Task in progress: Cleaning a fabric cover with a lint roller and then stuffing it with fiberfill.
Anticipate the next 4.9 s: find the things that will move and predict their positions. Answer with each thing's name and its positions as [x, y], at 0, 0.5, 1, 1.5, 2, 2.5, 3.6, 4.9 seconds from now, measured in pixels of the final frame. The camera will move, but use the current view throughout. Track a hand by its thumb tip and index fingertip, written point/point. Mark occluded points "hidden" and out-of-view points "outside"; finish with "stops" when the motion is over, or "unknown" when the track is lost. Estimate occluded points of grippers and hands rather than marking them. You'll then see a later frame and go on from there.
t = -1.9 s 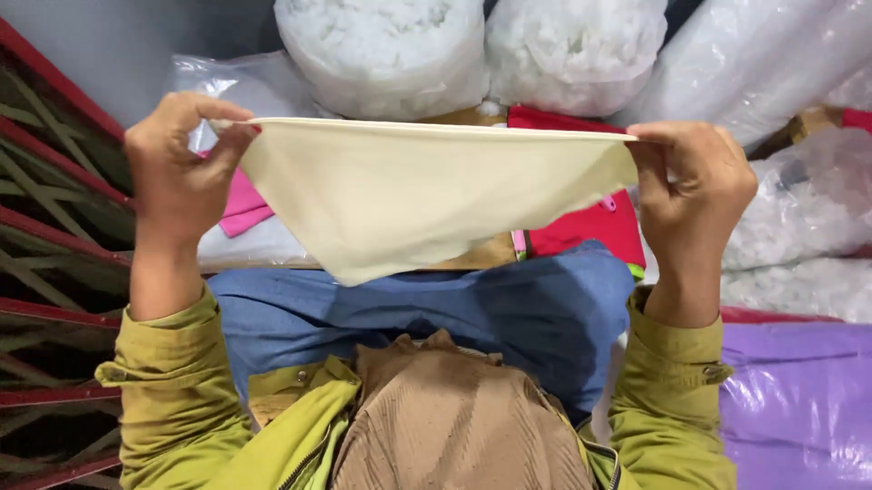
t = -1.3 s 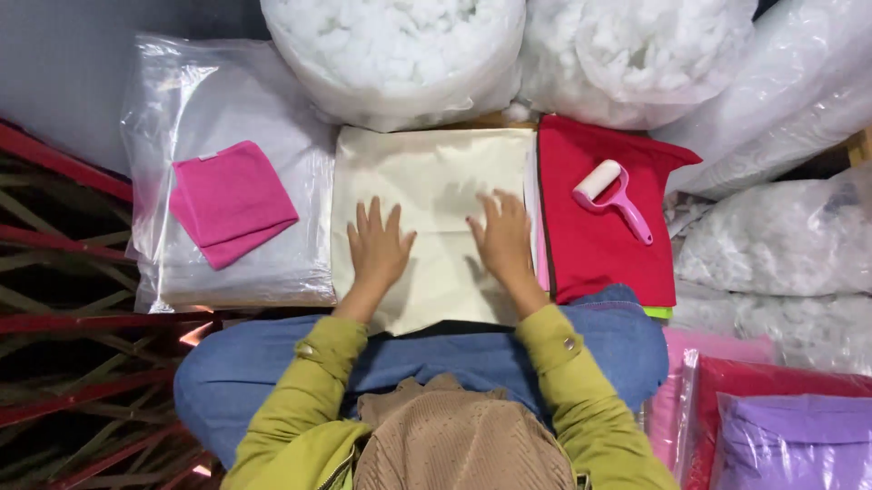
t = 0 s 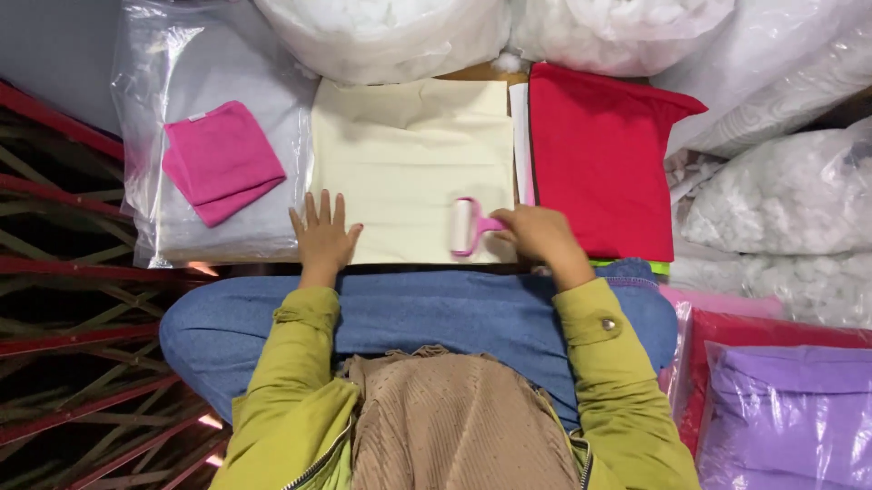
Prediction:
pink lint roller: [478, 226] [514, 207] [471, 171] [431, 115] [439, 161] [477, 189] [406, 205] [494, 88]
left hand: [360, 223]/[340, 198] [393, 243]/[370, 216] [365, 206]/[345, 181] [395, 118]/[380, 95] [377, 123]/[356, 99] [360, 212]/[336, 187] [360, 198]/[344, 171] [352, 100]/[333, 60]
right hand: [500, 232]/[496, 219] [539, 205]/[537, 193] [494, 163]/[492, 150] [455, 94]/[456, 80] [459, 142]/[456, 127] [498, 189]/[497, 174] [429, 197]/[424, 182] [518, 70]/[513, 44]

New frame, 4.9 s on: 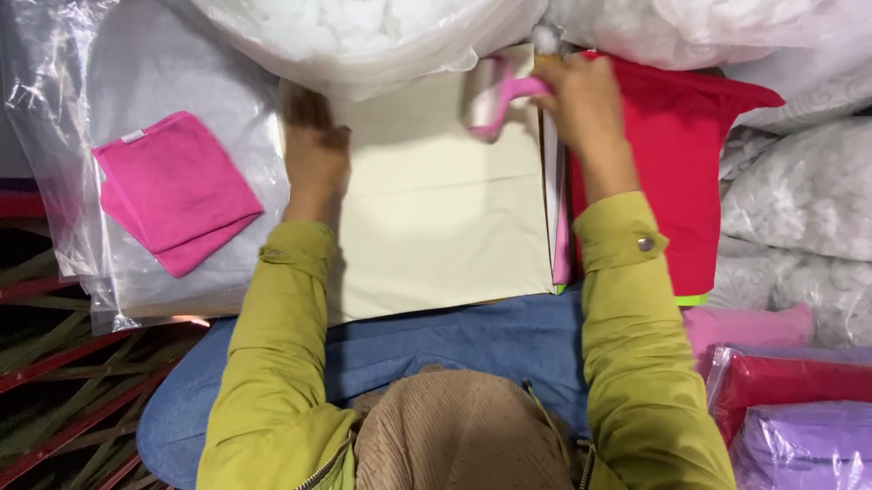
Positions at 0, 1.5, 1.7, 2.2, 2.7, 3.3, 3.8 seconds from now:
pink lint roller: [503, 93] [443, 303] [535, 259] [485, 213] [428, 177] [536, 87] [498, 202]
left hand: [339, 131]/[313, 84] [396, 282]/[375, 251] [348, 271]/[319, 242] [372, 226]/[350, 195] [386, 192]/[366, 158] [330, 127]/[300, 99] [358, 231]/[333, 202]
right hand: [539, 101]/[535, 69] [471, 307]/[467, 288] [562, 268]/[562, 250] [516, 220]/[516, 200] [461, 178]/[457, 162] [573, 91]/[570, 63] [530, 212]/[529, 190]

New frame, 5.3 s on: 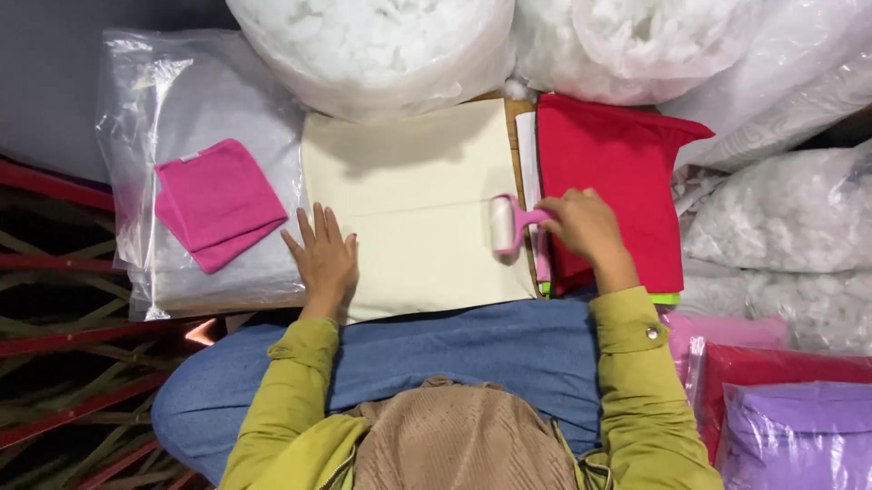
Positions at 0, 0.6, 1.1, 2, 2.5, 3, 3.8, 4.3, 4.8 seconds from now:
pink lint roller: [516, 222] [436, 175] [451, 123] [504, 213] [528, 275] [478, 268] [470, 191] [443, 156] [506, 88]
left hand: [354, 237]/[328, 211] [393, 184]/[372, 158] [391, 143]/[375, 114] [373, 233]/[349, 208] [373, 265]/[347, 240] [394, 274]/[374, 248] [377, 212]/[357, 184] [391, 167]/[373, 145] [362, 118]/[338, 86]
right hand: [545, 224]/[543, 209] [465, 178]/[460, 163] [481, 124]/[480, 110] [533, 225]/[533, 206] [556, 283]/[556, 265] [508, 273]/[507, 256] [498, 199]/[497, 181] [472, 159]/[468, 145] [534, 90]/[528, 64]

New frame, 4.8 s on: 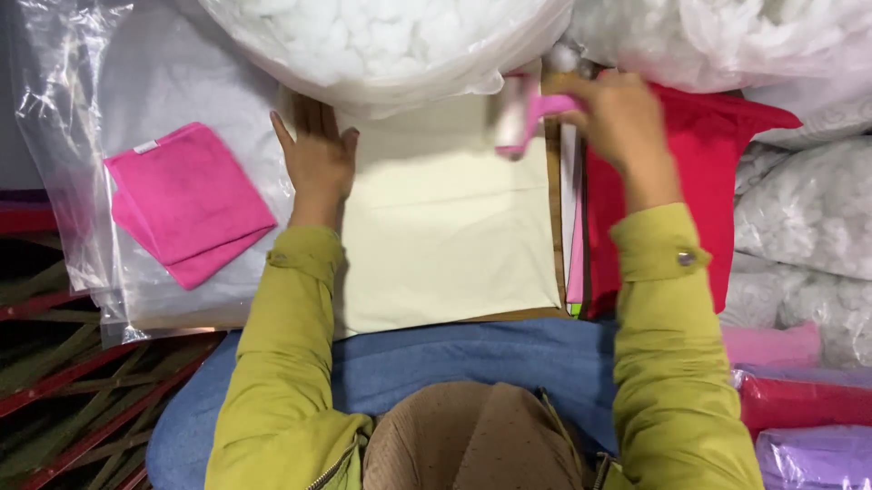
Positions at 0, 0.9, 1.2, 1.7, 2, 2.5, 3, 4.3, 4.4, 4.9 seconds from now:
pink lint roller: [527, 110] [527, 272] [482, 321] [536, 275] [486, 235] [550, 153] [481, 147] [445, 332] [498, 317] [546, 283]
left hand: [352, 132]/[323, 92] [354, 296]/[326, 266] [377, 312]/[355, 280] [359, 283]/[331, 249] [376, 234]/[353, 199] [338, 185]/[311, 142] [387, 160]/[364, 114] [408, 315]/[389, 280] [385, 318]/[361, 284] [355, 288]/[324, 258]
right hand: [561, 117]/[558, 84] [560, 286]/[560, 263] [513, 327]/[511, 307] [572, 289]/[572, 267] [521, 246]/[519, 224] [592, 170]/[593, 146] [520, 150]/[524, 122] [476, 338]/[472, 320] [532, 325]/[529, 305] [580, 296]/[581, 274]

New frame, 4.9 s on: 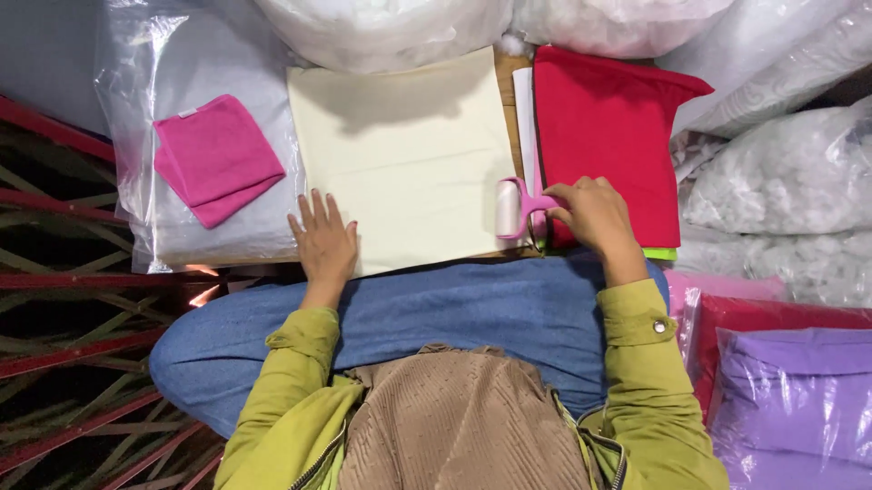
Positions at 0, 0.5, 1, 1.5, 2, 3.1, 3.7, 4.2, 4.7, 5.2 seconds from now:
cream fabric cover: [406, 163] [406, 163] [406, 163] [406, 163] [406, 163] [406, 163] [406, 163] [407, 150] [418, 155] [420, 151]
pink lint roller: [522, 206] [430, 115] [405, 79] [463, 29] [492, 129] [476, 140] [460, 42] [477, 79] [570, 81] [547, 91]
left hand: [356, 223]/[329, 196] [366, 163]/[343, 136] [369, 126]/[351, 102] [336, 95]/[315, 73] [340, 197]/[318, 171] [380, 190]/[356, 165] [383, 110]/[361, 72] [436, 160]/[416, 134] [412, 154]/[388, 128] [446, 234]/[428, 194]
right hand: [552, 213]/[551, 195] [469, 149]/[467, 133] [436, 122]/[437, 111] [502, 73]/[502, 61] [527, 156]/[526, 138] [503, 168]/[500, 153] [498, 96]/[494, 77] [501, 130]/[495, 112] [549, 148]/[560, 116] [466, 206]/[470, 204]

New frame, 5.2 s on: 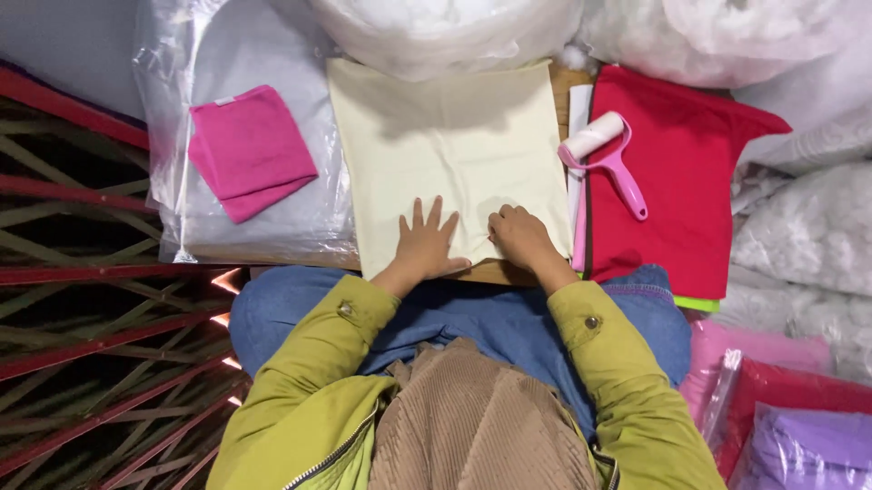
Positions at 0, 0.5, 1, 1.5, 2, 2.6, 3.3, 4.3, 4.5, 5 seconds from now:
cream fabric cover: [450, 166] [457, 145] [458, 138] [468, 135] [463, 105] [396, 138] [394, 140] [475, 132] [477, 137] [451, 170]
left hand: [469, 262]/[454, 216] [411, 193]/[417, 186] [448, 194]/[446, 184] [442, 159]/[451, 156] [302, 64]/[300, 65] [458, 193]/[460, 170] [465, 200]/[472, 194] [323, 142]/[326, 135] [343, 143]/[350, 148] [348, 155]/[356, 162]
right hand: [493, 233]/[497, 231] [590, 146]/[594, 148] [458, 224]/[452, 215] [542, 163]/[548, 150] [634, 147]/[673, 120] [495, 180]/[498, 166] [484, 196]/[481, 190] [660, 113]/[662, 112] [634, 124]/[646, 115] [521, 244]/[516, 234]

